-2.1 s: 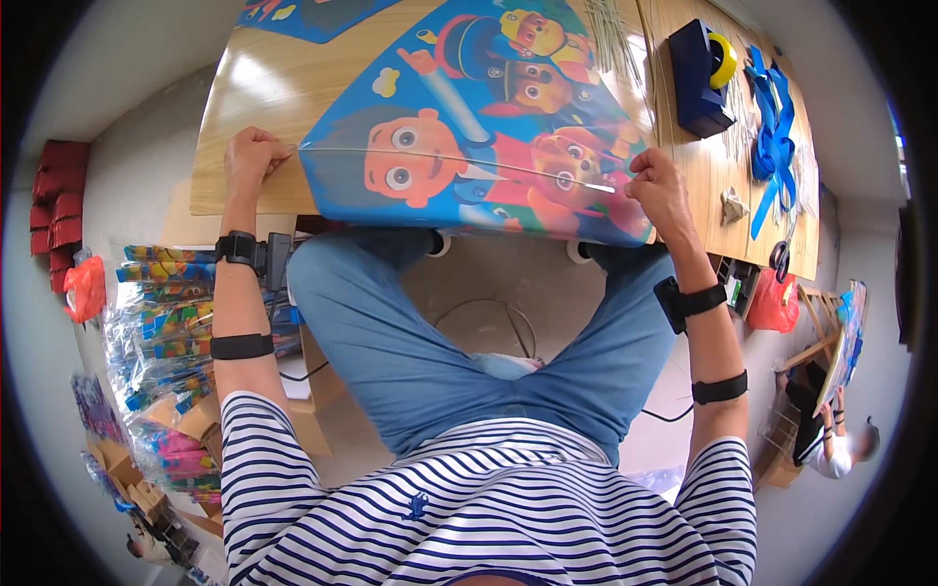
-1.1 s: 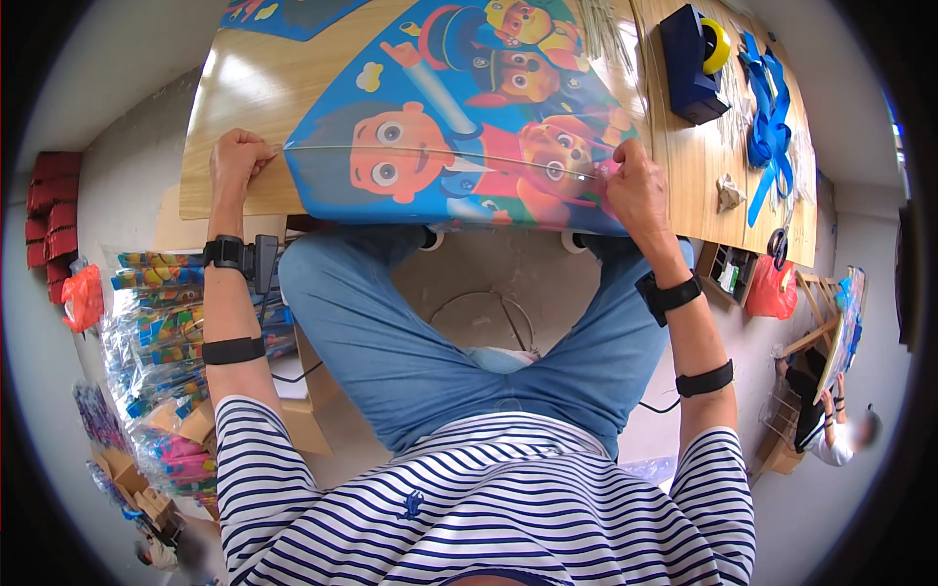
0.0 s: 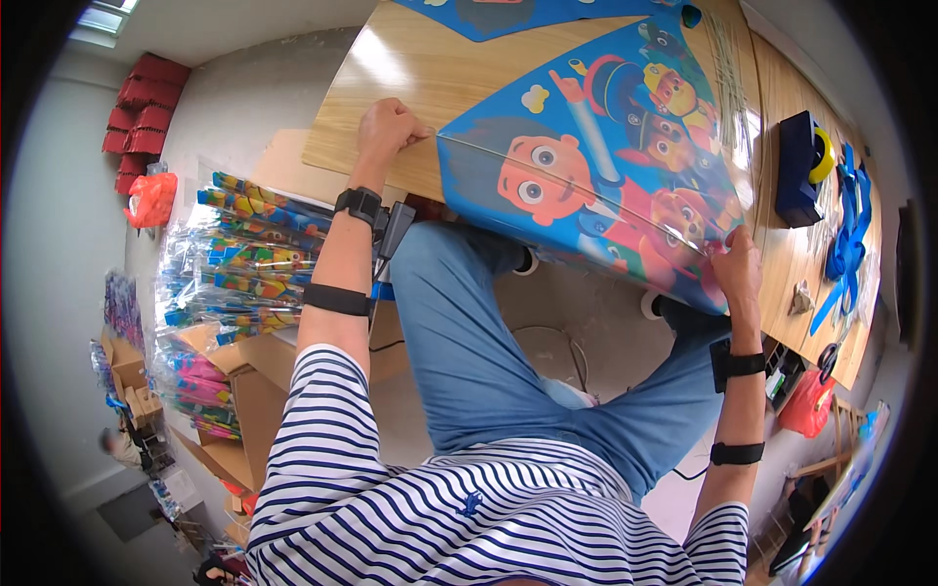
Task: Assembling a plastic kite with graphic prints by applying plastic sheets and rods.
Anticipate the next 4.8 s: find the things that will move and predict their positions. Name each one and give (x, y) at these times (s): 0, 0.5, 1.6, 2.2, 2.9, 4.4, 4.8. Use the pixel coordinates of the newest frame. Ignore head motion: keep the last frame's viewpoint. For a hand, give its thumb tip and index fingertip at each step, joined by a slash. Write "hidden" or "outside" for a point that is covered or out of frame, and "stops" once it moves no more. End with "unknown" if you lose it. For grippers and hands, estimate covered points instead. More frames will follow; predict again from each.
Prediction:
strip of clear tape: (586, 189) (582, 189) (579, 189) (576, 188) (586, 182) (583, 188) (544, 166)
left hand: (424, 129)/(410, 126) (428, 125)/(410, 126) (420, 126)/(406, 124) (415, 126)/(402, 125) (443, 221)/(439, 220) (439, 129)/(430, 123) (489, 145)/(477, 142)
right hand: (722, 248)/(731, 243) (717, 244)/(729, 243) (712, 246)/(729, 245) (710, 252)/(722, 262) (508, 137)/(504, 137) (618, 180)/(618, 182) (551, 165)/(552, 164)

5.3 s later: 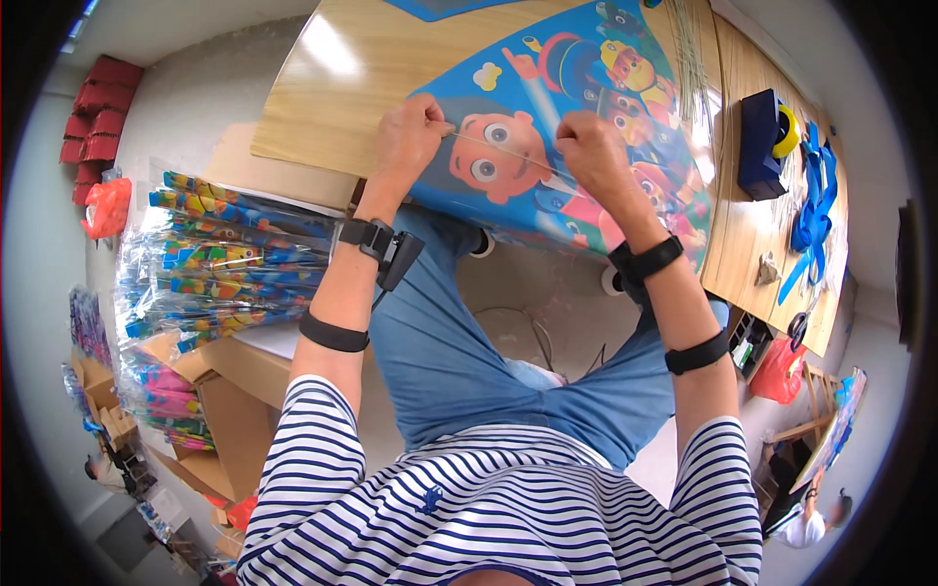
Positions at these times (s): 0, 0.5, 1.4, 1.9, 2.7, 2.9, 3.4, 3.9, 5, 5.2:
left hand: (447, 130)/(435, 125) (443, 130)/(432, 124) (428, 125)/(418, 121) (495, 177)/(502, 151) (499, 198)/(511, 164) (538, 209)/(555, 172) (609, 253)/(631, 209) (616, 260)/(647, 215) (610, 275)/(640, 225) (610, 277)/(638, 228)
right hand: (564, 145)/(558, 145) (540, 157)/(537, 154) (643, 217)/(651, 214) (552, 216)/(579, 169) (612, 250)/(654, 213) (642, 250)/(683, 221) (670, 255)/(700, 233) (645, 252)/(675, 219) (683, 204)/(696, 202) (686, 198)/(695, 201)

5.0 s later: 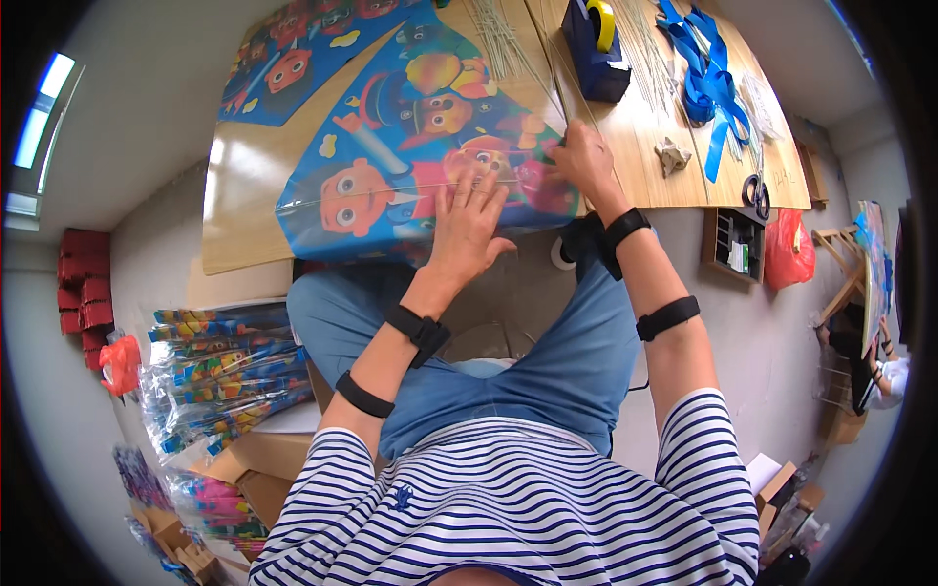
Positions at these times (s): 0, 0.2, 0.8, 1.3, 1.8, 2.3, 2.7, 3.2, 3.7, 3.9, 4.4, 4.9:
blue cartoon-printed kite sheet: (419, 158) (422, 158) (419, 161) (418, 159) (422, 161) (406, 160) (406, 160) (406, 160) (400, 165) (410, 166) stops
thin kite rod: (413, 188) (413, 188) (408, 191) (409, 197) (411, 187) (401, 184) stops
left hand: (507, 246)/(505, 188) (506, 247)/(504, 192) (529, 245)/(512, 181) (484, 192)/(481, 179) (495, 201)/(484, 159) (486, 207)/(477, 165) (419, 215)/(393, 179) (327, 219)/(291, 195) (318, 246)/(311, 255) (322, 241)/(320, 248) (296, 207)/(297, 212) (289, 204)/(285, 206)
right hand: (553, 149)/(566, 139) (551, 141)/(566, 139) (539, 153)/(542, 146) (517, 169)/(517, 153) (566, 183)/(574, 171) (501, 219)/(520, 166) (456, 211)/(467, 155) (426, 219)/(421, 167) (424, 219)/(419, 167) (421, 218)/(418, 167) stops

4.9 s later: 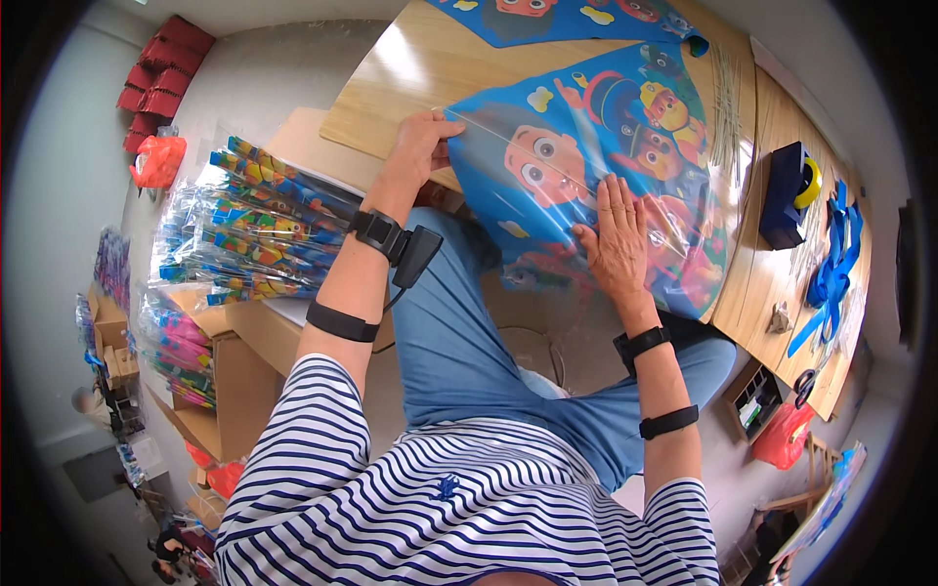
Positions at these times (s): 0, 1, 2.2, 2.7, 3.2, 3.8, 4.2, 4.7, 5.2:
blue cartoon-printed kite sheet: (594, 182) (596, 181) (585, 159) (583, 168) (576, 171) stops
thin kite rod: (580, 182) (576, 188) (572, 160) (567, 151) (558, 153) (556, 155) stops
left hand: (459, 128)/(452, 127) (451, 132)/(439, 135) (459, 104)/(446, 96) (438, 90)/(435, 86) (440, 83)/(432, 76) (443, 100)/(438, 89) (450, 101)/(438, 88) (453, 103)/(443, 84) (438, 98)/(444, 83)
right hand: (575, 226)/(606, 184) (568, 229)/(600, 185) (500, 102)/(498, 59) (476, 92)/(482, 89) (471, 97)/(479, 95) stops

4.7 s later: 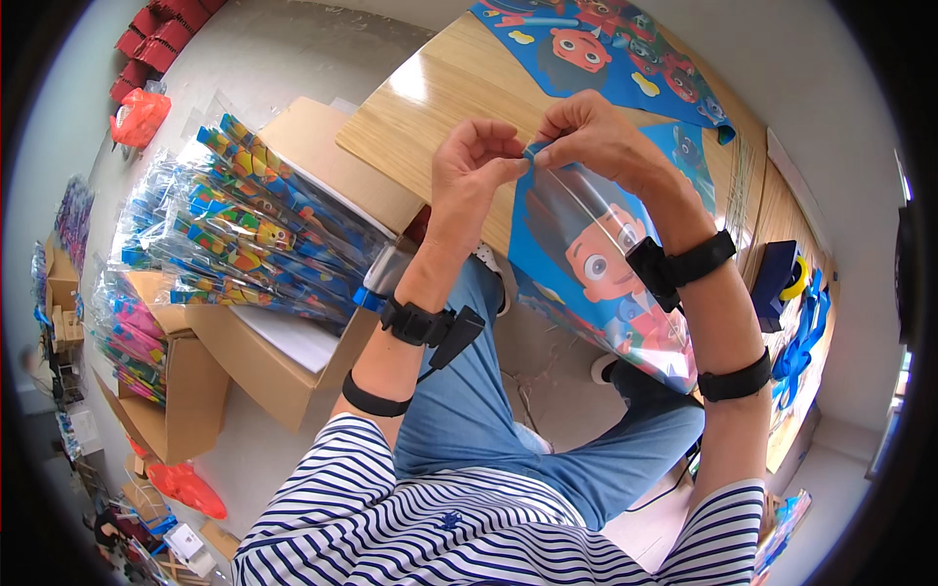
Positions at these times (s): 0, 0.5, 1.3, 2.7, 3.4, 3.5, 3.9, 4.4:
thin kite rod: (613, 242) (612, 245) (607, 252) (606, 249) (608, 251) (608, 251) (610, 252) (617, 261)
left hand: (524, 158)/(515, 133) (507, 146)/(511, 129) (512, 131)/(497, 108) (515, 157)/(509, 132) (516, 161)/(508, 132) (516, 162)/(508, 131) (518, 157)/(512, 129) (526, 167)/(521, 135)

